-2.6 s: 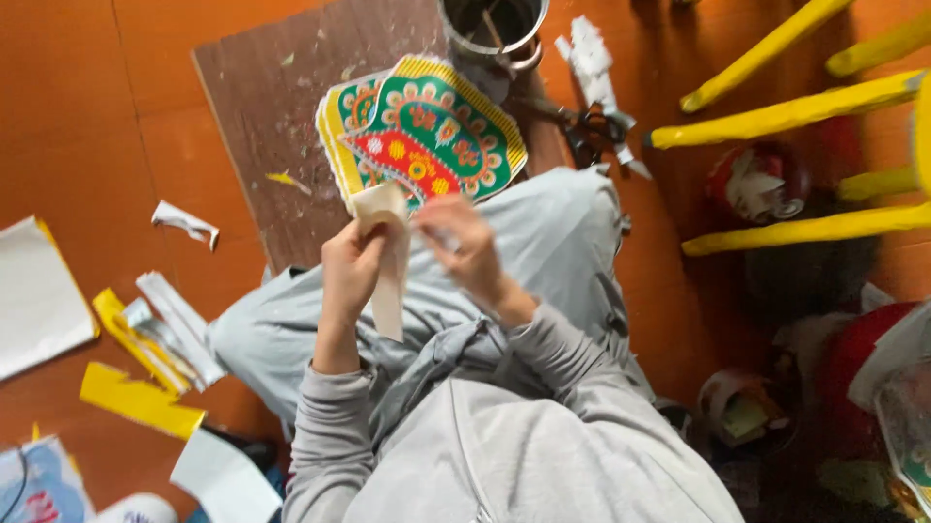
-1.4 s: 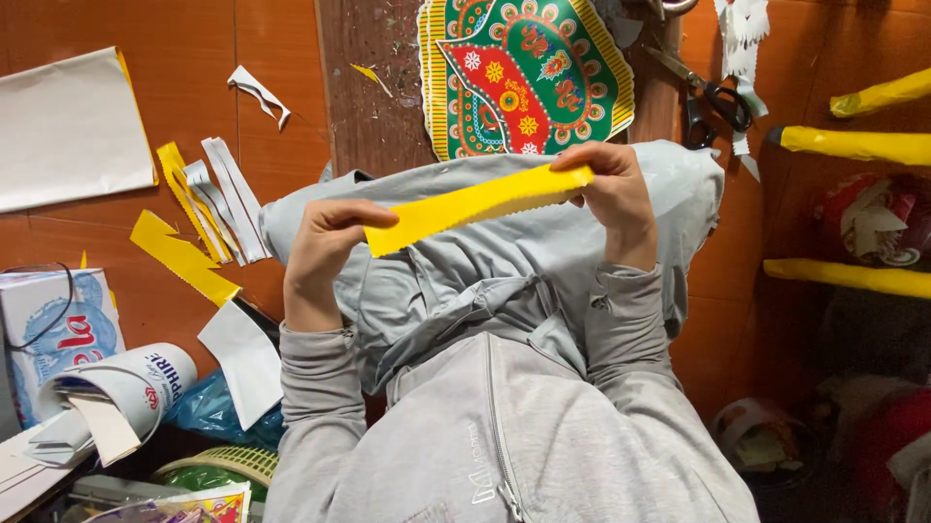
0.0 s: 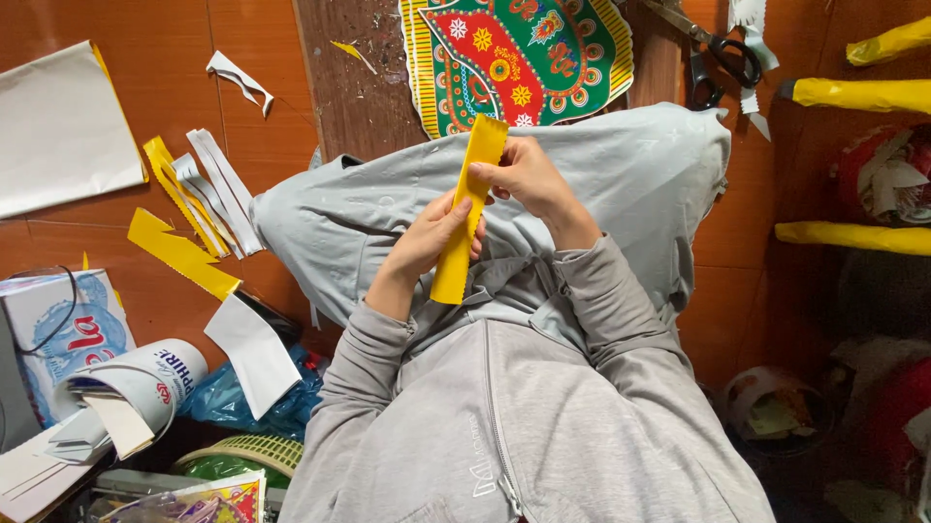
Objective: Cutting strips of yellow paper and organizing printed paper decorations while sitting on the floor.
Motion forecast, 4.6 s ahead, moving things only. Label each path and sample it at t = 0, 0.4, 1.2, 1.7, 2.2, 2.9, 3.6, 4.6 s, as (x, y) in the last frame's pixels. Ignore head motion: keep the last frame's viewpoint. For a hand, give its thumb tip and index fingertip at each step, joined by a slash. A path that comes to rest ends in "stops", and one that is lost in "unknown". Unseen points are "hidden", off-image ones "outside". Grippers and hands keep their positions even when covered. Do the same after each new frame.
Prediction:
yellow paper strip with serrated edge: (468, 209) (473, 207) (469, 215) (469, 217) (490, 175) (521, 126) (462, 104) (387, 170)
left hand: (467, 199)/(484, 202) (462, 192)/(481, 197) (463, 193)/(471, 194) (462, 193)/(470, 198) (473, 168)/(480, 170) (475, 182)/(480, 180) (371, 122)/(377, 125) (356, 119)/(362, 110)
right hand: (475, 167)/(474, 171) (475, 163)/(476, 164) (469, 160)/(476, 165) (520, 114)/(522, 112) (483, 140)/(482, 133) (509, 104)/(514, 94) (521, 68)/(522, 80) (559, 89)/(571, 80)

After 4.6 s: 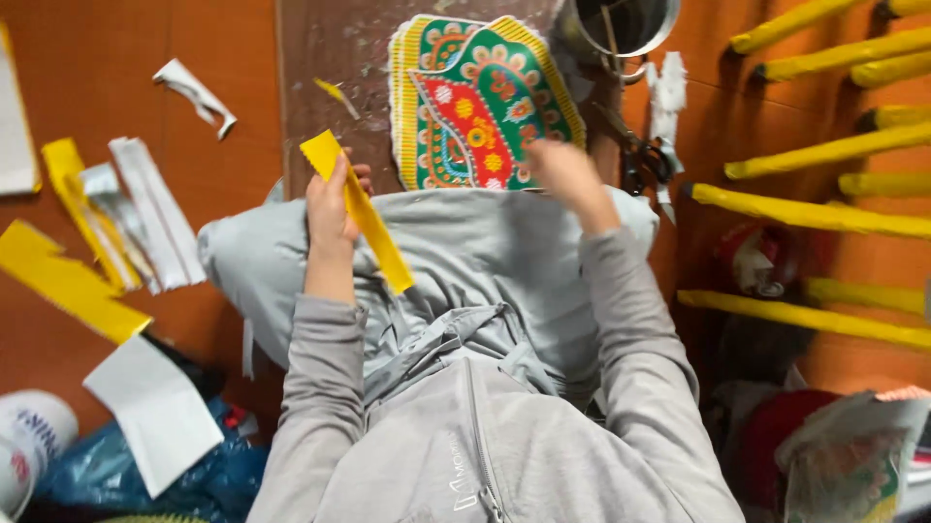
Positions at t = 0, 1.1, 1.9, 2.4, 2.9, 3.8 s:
yellow paper strip with serrated edge: (361, 212) (388, 197) (397, 227) (395, 204) (326, 161) (291, 174)
black-handled scissors: (636, 150) (574, 141) (434, 253) (435, 222) (431, 243) (417, 293)
left hand: (339, 160)/(344, 153) (367, 145)/(371, 140) (375, 166)/(381, 183) (356, 174)/(367, 166) (356, 185)/(363, 175) (322, 195)/(310, 178)
right hand: (526, 165)/(534, 160) (577, 180)/(595, 142) (420, 297)/(418, 228) (420, 247)/(427, 200) (415, 263)/(422, 204) (413, 333)/(402, 264)

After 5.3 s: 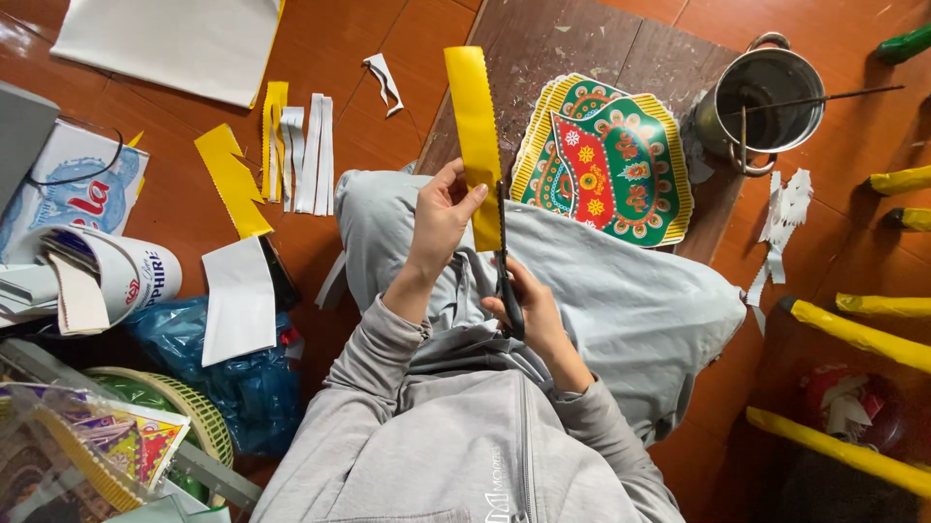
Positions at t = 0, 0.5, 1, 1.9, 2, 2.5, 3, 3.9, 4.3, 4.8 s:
yellow paper strip with serrated edge: (477, 148) (497, 167) (492, 183) (488, 212) (493, 220) (494, 237) (490, 253) (542, 254) stops
black-handled scissors: (505, 269) (508, 261) (508, 267) (502, 262) (509, 258) (511, 259) (510, 251) (539, 254) stops
thin yellow paper trimmings: hidden hidden hidden hidden hidden hidden (527, 205) (411, 48) (400, 100) (400, 100)
left hand: (484, 186)/(484, 160) (497, 207)/(499, 179) (493, 174)/(491, 177) (499, 162)/(498, 167) (506, 175)/(503, 180) (505, 182)/(501, 189) (499, 189)/(499, 194) (401, 52)/(413, 53) (466, 133)/(469, 124) outside
right hand: (481, 302)/(492, 259) (481, 292)/(492, 249) (484, 294)/(489, 253) (485, 291)/(490, 255) (487, 286)/(494, 249) (483, 284)/(494, 251) (484, 281)/(490, 251) (522, 275)/(520, 251) (516, 283)/(514, 262) (520, 273)/(520, 252)

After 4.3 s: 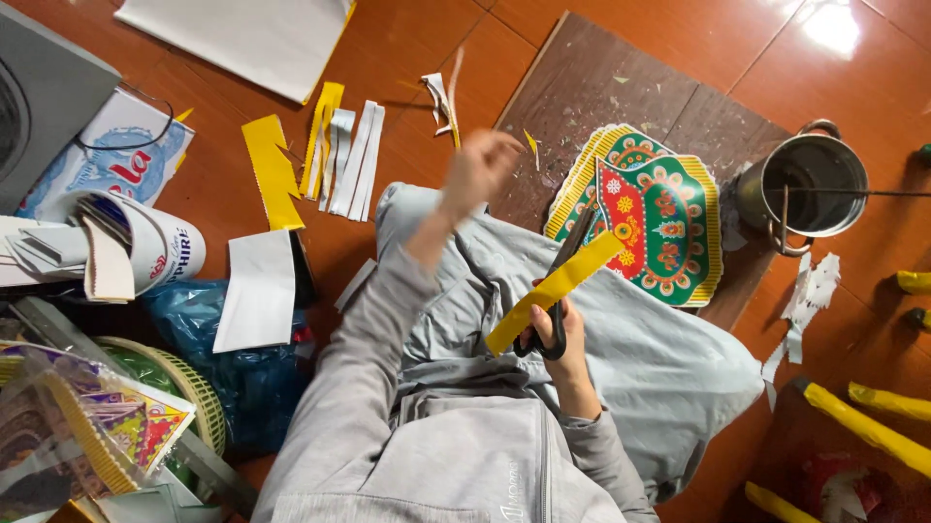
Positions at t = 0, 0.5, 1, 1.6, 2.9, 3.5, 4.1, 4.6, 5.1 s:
yellow paper strip with serrated edge: (556, 289) (558, 285) (570, 278) (570, 273) (518, 266) (517, 254) (520, 239) (515, 224) (522, 217)
black-handled scissors: (559, 288) (561, 282) (568, 269) (551, 259) (526, 297) (521, 292) (518, 295) stops
left hand: (513, 155)/(518, 147) outside (564, 444)/(570, 436) (573, 292)/(579, 254) (528, 231)/(519, 248) (517, 232)/(509, 249) (511, 230)/(510, 246) (506, 223)/(503, 240) (511, 222)/(507, 237)
right hand: (533, 307)/(533, 287) (539, 299)/(541, 278) (537, 303)/(538, 284) (530, 303)/(535, 285) (494, 322)/(522, 275) (489, 319)/(512, 277) (487, 320)/(512, 278) stops

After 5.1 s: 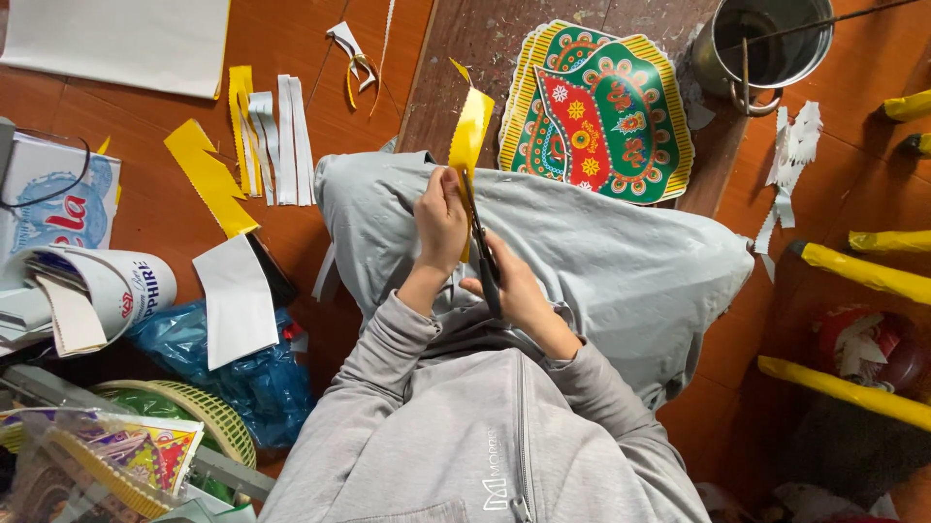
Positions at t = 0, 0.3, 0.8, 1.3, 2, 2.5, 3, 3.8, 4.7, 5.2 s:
yellow paper strip with serrated edge: (465, 160) (480, 153) (469, 164) (466, 175) (466, 165) (466, 169) (410, 61) (413, 104) stops
black-handled scissors: (480, 244) (489, 240) (483, 248) (483, 250) (484, 255) (486, 249) (526, 244) (781, 302) (746, 340) (746, 340)
curved green and red printed decoration: (612, 122) (612, 122) (612, 122) (612, 122) (612, 122) (612, 122) (612, 122) (612, 122) (683, 151) (644, 141)
stack of rectangular printed decorations: (529, 116) (529, 116) (529, 116) (529, 116) (529, 116) (529, 116) (529, 116) (529, 116) (591, 141) (591, 155)
left hand: (451, 170)/(457, 187) (465, 181)/(466, 197) (457, 174)/(459, 193) (456, 169)/(457, 188) (454, 170)/(454, 185) (448, 163)/(453, 180) (409, 53)/(410, 22) (386, 82)/(358, 48) (569, 165)/(547, 149) (586, 165)/(592, 149)
right hand: (460, 284)/(480, 228) (465, 276)/(482, 226) (460, 279)/(477, 232) (464, 291)/(485, 231) (466, 289)/(480, 230) (464, 282)/(486, 234) (500, 275)/(520, 230) (745, 311)/(804, 294) (712, 190)/(768, 169) (700, 186)/(734, 178)

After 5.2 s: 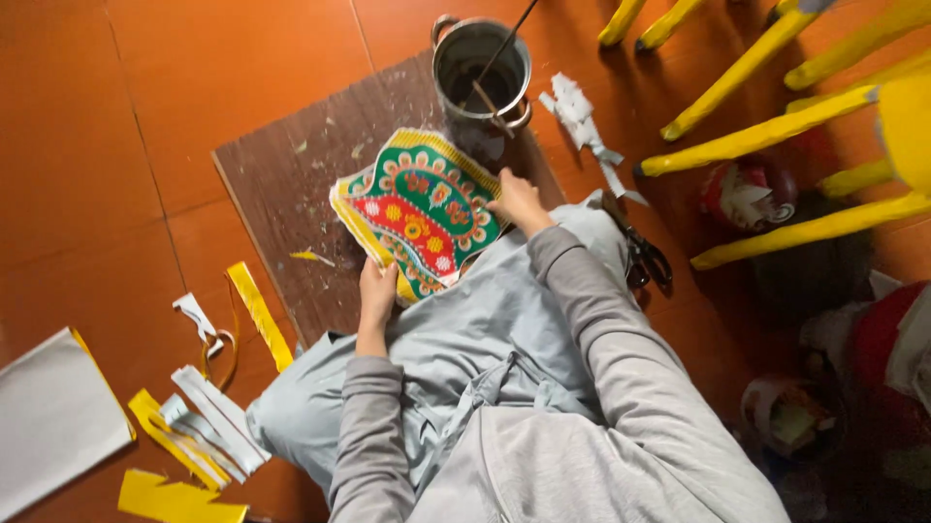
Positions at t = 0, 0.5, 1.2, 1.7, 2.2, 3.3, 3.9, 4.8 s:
curved green and red printed decoration: (426, 208) (572, 113) (588, 164) stops
stack of rectangular printed decorations: (390, 254) (343, 240) (313, 254) (357, 215) (371, 235) (353, 253) stops
gold-handled scissors: hidden (495, 222) (470, 212) (500, 197) stops
left hand: (395, 262)/(390, 247) (357, 272)/(356, 261) (331, 278)/(339, 263) (399, 240)/(407, 230) (452, 295)/(441, 297) (375, 317)/(365, 295) (388, 328)/(359, 289) (344, 256)/(340, 266)
right hand: (487, 205)/(503, 182) (628, 156)/(658, 129) (458, 229)/(452, 213) (472, 185)/(479, 186) (442, 229)/(441, 207) (348, 265)/(342, 274) (311, 262)/(311, 272) (511, 126)/(510, 120)

